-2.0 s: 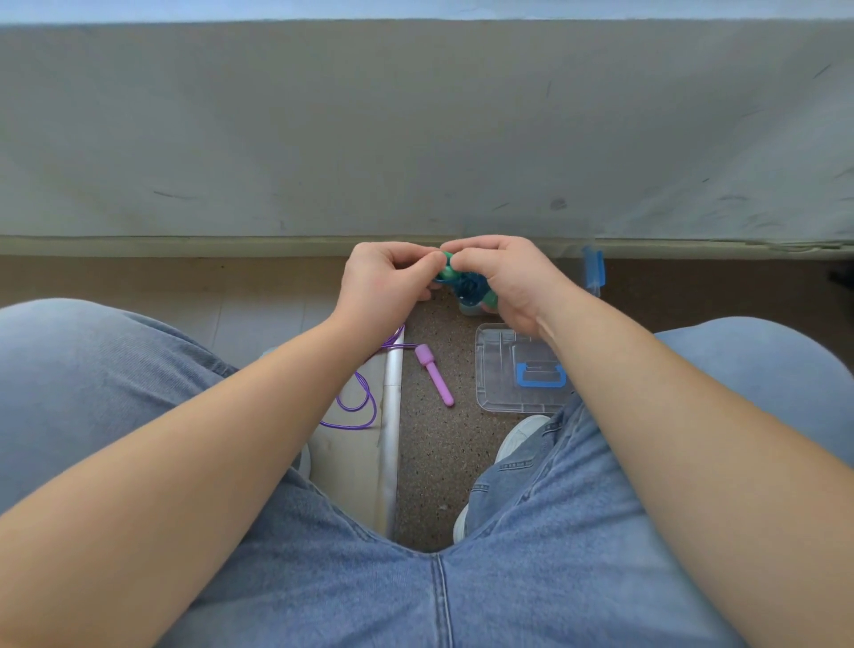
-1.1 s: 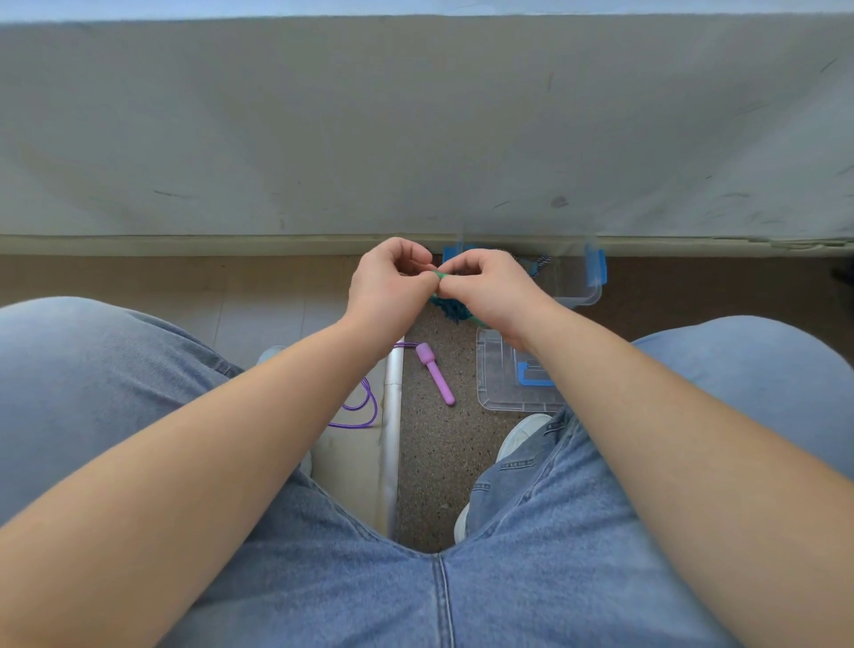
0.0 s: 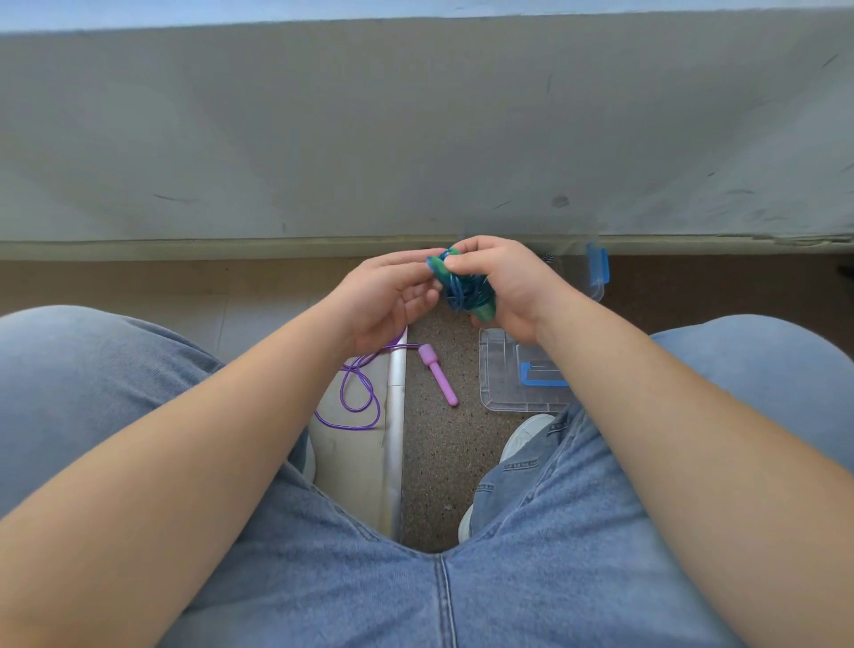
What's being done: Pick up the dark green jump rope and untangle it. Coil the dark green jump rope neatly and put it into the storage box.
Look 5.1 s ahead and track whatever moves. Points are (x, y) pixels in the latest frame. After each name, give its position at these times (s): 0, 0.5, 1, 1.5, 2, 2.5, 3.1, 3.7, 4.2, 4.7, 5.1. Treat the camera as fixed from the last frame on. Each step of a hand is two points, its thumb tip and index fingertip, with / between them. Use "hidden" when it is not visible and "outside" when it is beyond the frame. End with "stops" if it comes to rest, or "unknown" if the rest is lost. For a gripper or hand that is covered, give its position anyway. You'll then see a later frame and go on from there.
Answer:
dark green jump rope: (464, 287) (454, 283) (452, 283) (445, 284) (436, 303) (448, 317) (506, 280) (494, 286) stops
pink jump rope with purple cord: (378, 363) (378, 363) (378, 363) (378, 363) (378, 363) (378, 363) (378, 363) (399, 298) (393, 305) (394, 306) (381, 275)
left hand: (431, 273)/(450, 258) (429, 264)/(439, 270) (415, 240)/(417, 248) (423, 251)/(442, 247) (386, 235)/(414, 230) (406, 256)/(432, 257) (422, 279)/(431, 270) (396, 316)/(405, 314) (394, 279)/(402, 275) (386, 312)/(381, 307) (388, 274)/(375, 288)
right hand: (444, 266)/(449, 259) (443, 253)/(426, 246) (436, 241)/(423, 245) (439, 252)/(420, 246) (423, 274)/(414, 263) (436, 304)/(434, 288) (516, 236)/(536, 235) (428, 342)/(441, 351) (428, 340)/(436, 346) (430, 323)/(439, 343) (426, 289)/(429, 301)

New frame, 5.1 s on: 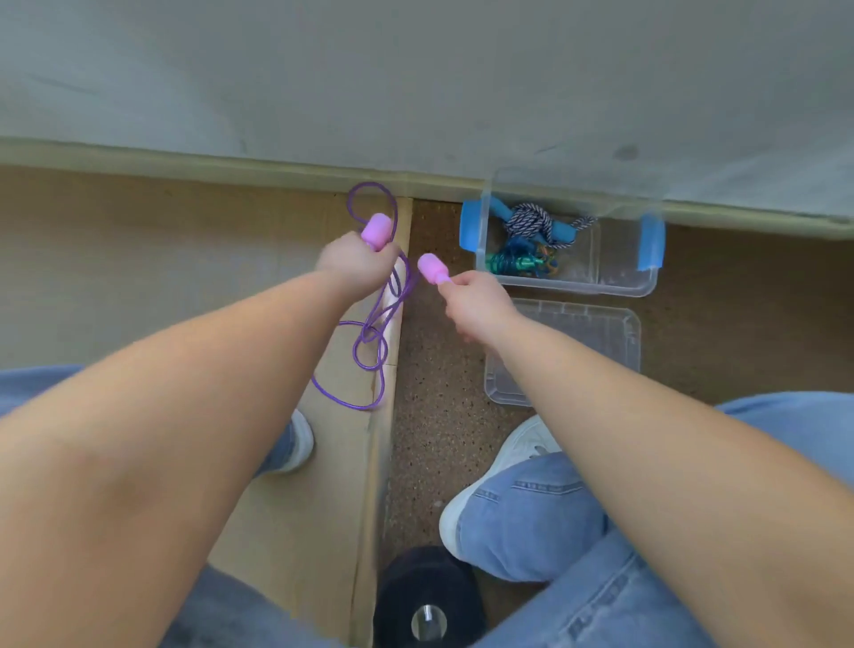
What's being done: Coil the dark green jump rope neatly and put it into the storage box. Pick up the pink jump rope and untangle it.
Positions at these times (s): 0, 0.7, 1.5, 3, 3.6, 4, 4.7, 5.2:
pink jump rope with purple cord: (390, 287) (484, 303) (465, 354) (515, 375) (537, 288) (466, 443) (524, 289) (482, 402)
left hand: (390, 245)/(370, 261) (460, 248)/(479, 285) (449, 326)/(460, 349) (528, 391)/(467, 410) (476, 325)/(441, 378) (531, 384)/(450, 397) (466, 333)/(454, 360) (475, 393)/(466, 386)
right hand: (441, 273)/(441, 284) (487, 302)/(462, 295) (463, 442)/(472, 427) (533, 388)/(532, 367) (548, 345)/(546, 354) (506, 442)/(513, 455) (501, 349)/(507, 368) (515, 416)/(514, 399)

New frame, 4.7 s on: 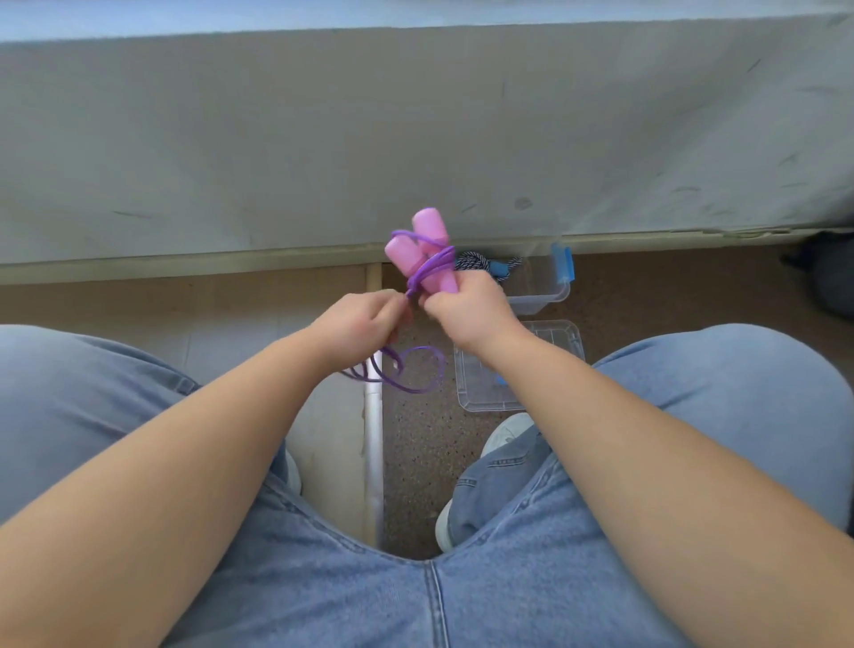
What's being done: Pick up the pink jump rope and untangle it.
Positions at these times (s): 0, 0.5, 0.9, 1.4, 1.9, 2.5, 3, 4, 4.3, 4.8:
pink jump rope with purple cord: (430, 263) (424, 354) (385, 373) (466, 268) (388, 374) (430, 272) (444, 250) (428, 271) (429, 312) (376, 389)
left hand: (402, 302)/(399, 325) (412, 338)/(408, 338) (414, 296)/(370, 334) (399, 362)/(409, 355) (383, 300)/(392, 299) (408, 326)/(411, 324) (407, 327)/(427, 316) (415, 304)/(425, 328) (417, 349)/(402, 354) (402, 294)/(377, 346)
right hand: (422, 301)/(425, 310) (455, 369)/(455, 363) (414, 388)/(421, 390) (480, 297)/(485, 290) (423, 369)/(429, 378) (438, 303)/(444, 298) (421, 287)/(430, 279) (425, 317)/(421, 306) (447, 336)/(454, 329) (424, 427)/(418, 417)

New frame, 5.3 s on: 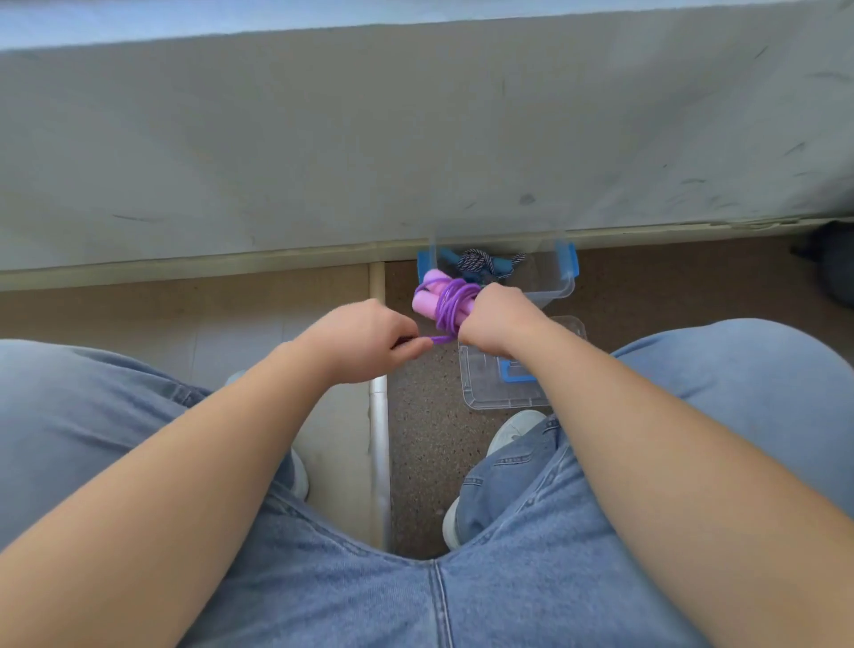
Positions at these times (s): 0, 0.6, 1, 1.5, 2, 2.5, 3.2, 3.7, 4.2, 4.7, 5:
pink jump rope with purple cord: (450, 302) (392, 368) (414, 307) (428, 315) (418, 302) (441, 317) (443, 313) (442, 324) (429, 334) (435, 347) (411, 357)
left hand: (431, 335)/(398, 349) (405, 294)/(379, 329) (367, 249)/(393, 277) (386, 288)/(403, 275) (391, 288)/(409, 266) (411, 267)/(409, 263) (422, 282)/(428, 262) (427, 275)/(420, 270) (393, 317)/(405, 310) (381, 302)/(397, 300) (372, 298)/(393, 283)
right hand: (467, 326)/(481, 324) (421, 374)/(425, 374) (428, 324)/(434, 322) (432, 366)/(427, 328) (395, 319)/(392, 259) (437, 284)/(420, 258) (443, 271)/(426, 253) (423, 299)/(409, 260) (408, 310)/(404, 299) (419, 341)/(402, 306) (386, 348)/(379, 291)

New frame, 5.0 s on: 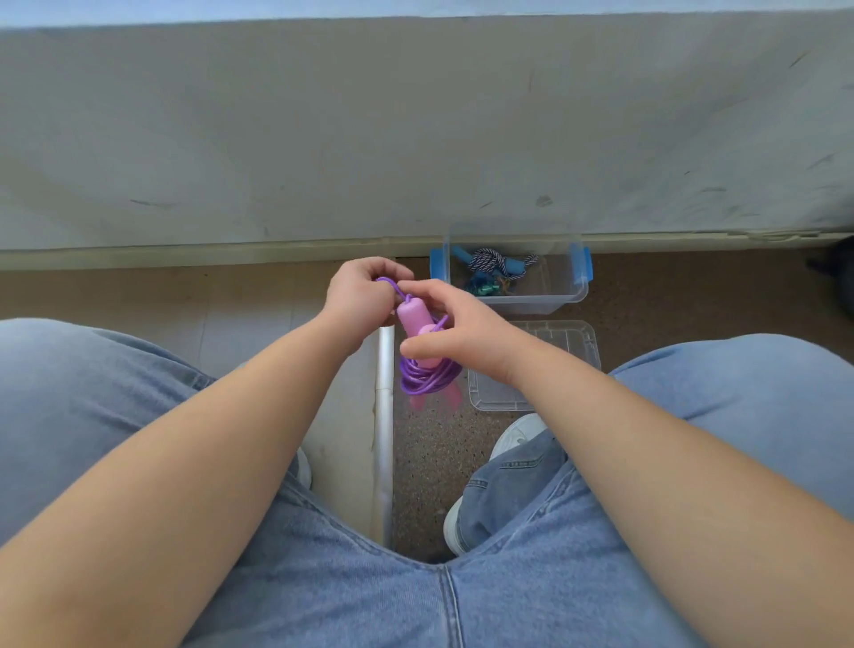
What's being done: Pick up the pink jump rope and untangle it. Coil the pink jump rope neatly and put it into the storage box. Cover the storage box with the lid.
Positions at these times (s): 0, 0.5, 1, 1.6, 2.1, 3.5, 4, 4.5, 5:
pink jump rope with purple cord: (426, 358) (438, 377) (458, 324) (500, 269) (507, 261) stops
clear lid with blue handle: (538, 359) (538, 359) (538, 359) (538, 359) (538, 359) (505, 276) (513, 253) (513, 258) (511, 260)
left hand: (387, 297)/(410, 283) (375, 295)/(402, 284) (439, 266)/(449, 266) (458, 261)/(456, 255) (471, 326)/(469, 331) (421, 253)/(429, 267) (457, 254)/(452, 239) (456, 254)/(446, 245) (456, 265)/(447, 257)
right hand: (402, 349)/(396, 290) (417, 359)/(403, 329) (440, 293)/(453, 270) (528, 230)/(522, 254) (529, 332)/(542, 329) (581, 243)/(599, 250) (553, 248)/(586, 217) (586, 262)/(587, 247) (580, 269)/(589, 252)

